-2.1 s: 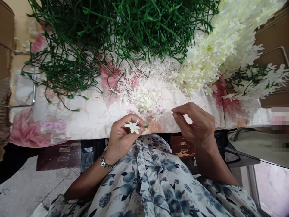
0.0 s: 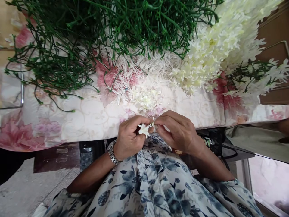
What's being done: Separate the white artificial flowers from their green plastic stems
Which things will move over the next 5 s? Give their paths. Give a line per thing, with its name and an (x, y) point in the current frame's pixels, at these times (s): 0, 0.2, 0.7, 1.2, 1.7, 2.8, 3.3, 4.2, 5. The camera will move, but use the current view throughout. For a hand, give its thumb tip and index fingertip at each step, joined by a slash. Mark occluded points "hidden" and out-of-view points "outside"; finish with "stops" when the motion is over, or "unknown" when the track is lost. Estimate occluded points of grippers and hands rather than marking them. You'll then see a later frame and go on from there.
left hand: (145, 128)/(150, 126) (144, 127)/(149, 125) (143, 127)/(149, 124) (140, 126)/(146, 122) (142, 125)/(149, 122) (143, 127)/(148, 126) (139, 128)/(148, 126) (145, 129)/(150, 130) (145, 129)/(151, 126)
right hand: (158, 127)/(155, 125) (158, 125)/(155, 124) (156, 124)/(153, 123) (154, 121)/(151, 122) (155, 122)/(152, 121) (155, 123)/(151, 126) (155, 123)/(150, 125) (156, 125)/(153, 127) (168, 126)/(166, 120)

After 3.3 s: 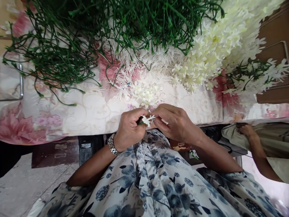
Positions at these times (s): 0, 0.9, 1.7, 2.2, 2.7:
green stem with white flowers: (147, 121) (148, 121) (147, 123) (158, 125) (160, 122)
left hand: (141, 123)/(150, 121) (147, 124)/(151, 125) (148, 123)/(154, 120) (153, 125)/(164, 119) (153, 122)/(164, 118)
right hand: (157, 118)/(152, 119) (158, 120)/(155, 122) (170, 120)/(168, 115) (170, 121)/(165, 121) (170, 117)/(166, 119)

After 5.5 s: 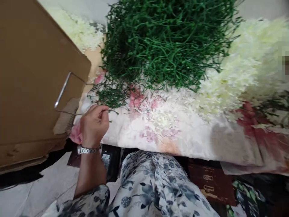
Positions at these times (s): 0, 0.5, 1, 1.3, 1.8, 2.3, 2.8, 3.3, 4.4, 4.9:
green stem with white flowers: (112, 111) (111, 112) (111, 124) (140, 134) (158, 139) (160, 138) (163, 139) (166, 143) (168, 140) (167, 138)
left hand: (107, 112)/(112, 110) (108, 111)/(113, 111) (108, 114)/(106, 113) (134, 127)/(133, 127) (156, 131)/(156, 130) (159, 131)/(159, 132) (163, 133)/(163, 132) (165, 136)/(167, 136) (166, 138)/(169, 140) (166, 136)/(167, 139)

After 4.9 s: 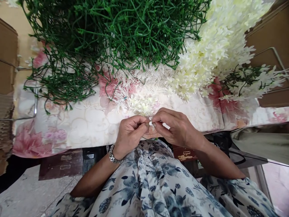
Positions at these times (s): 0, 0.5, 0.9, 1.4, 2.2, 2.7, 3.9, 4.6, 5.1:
green stem with white flowers: (150, 125) (150, 126) (150, 125) (149, 126) (155, 126) (153, 125) (121, 129) (124, 121) (136, 121)
left hand: (149, 124)/(150, 127) (150, 125)/(150, 129) (149, 126)/(150, 130) (149, 125)/(149, 130) (151, 128)/(154, 133) (149, 127)/(149, 133) (137, 129)/(133, 129) (139, 122)/(135, 121) (148, 122)/(145, 121)
right hand: (156, 124)/(154, 125) (155, 124)/(153, 125) (155, 125)/(152, 126) (155, 124)/(152, 127) (160, 126)/(158, 126) (158, 124)/(155, 125) (154, 120)/(146, 114) (170, 103)/(165, 103) (173, 117)/(176, 109)

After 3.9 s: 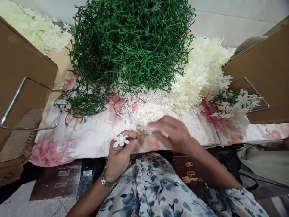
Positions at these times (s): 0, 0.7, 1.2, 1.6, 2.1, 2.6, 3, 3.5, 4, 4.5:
green stem with white flowers: (126, 140) (128, 133) (138, 133) (138, 134) (138, 139) (142, 147) (145, 147) (143, 141) (144, 141) (143, 137)
left hand: (138, 140)/(136, 140) (140, 133)/(138, 133) (148, 135)/(146, 133) (148, 135)/(147, 134) (148, 139)/(150, 137) (147, 144)/(151, 142) (149, 143)/(151, 140) (145, 141)/(148, 141) (145, 141)/(148, 141) (145, 139)/(145, 142)
right hand: (153, 132)/(146, 127) (166, 119)/(162, 118) (169, 131)/(172, 124) (167, 123)/(165, 124) (167, 136)/(163, 136) (158, 144)/(153, 140) (156, 142)/(153, 140) (155, 138)/(151, 137) (154, 138)/(151, 139) (153, 136)/(150, 139)

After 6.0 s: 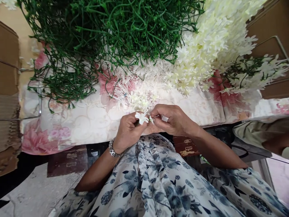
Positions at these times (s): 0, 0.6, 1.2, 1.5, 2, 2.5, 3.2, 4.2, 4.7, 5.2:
green stem with white flowers: (143, 119) (143, 118) (141, 117) (136, 119) (143, 125) (143, 121) (161, 118) (279, 59) hidden hidden
left hand: (148, 121)/(148, 126) (145, 119)/(142, 128) (146, 120)/(143, 127) (144, 120)/(145, 123) (146, 124)/(148, 128) (146, 120)/(145, 129) (162, 126)/(162, 118) (159, 126)/(157, 121) (57, 106)/(65, 105) (94, 101)/(100, 103)
right hand: (156, 118)/(154, 121) (153, 117)/(151, 119) (154, 119)/(151, 120) (161, 124)/(157, 118) (155, 122)/(152, 122) (152, 120)/(150, 122) (170, 116)/(170, 120) outside/(282, 66) unknown

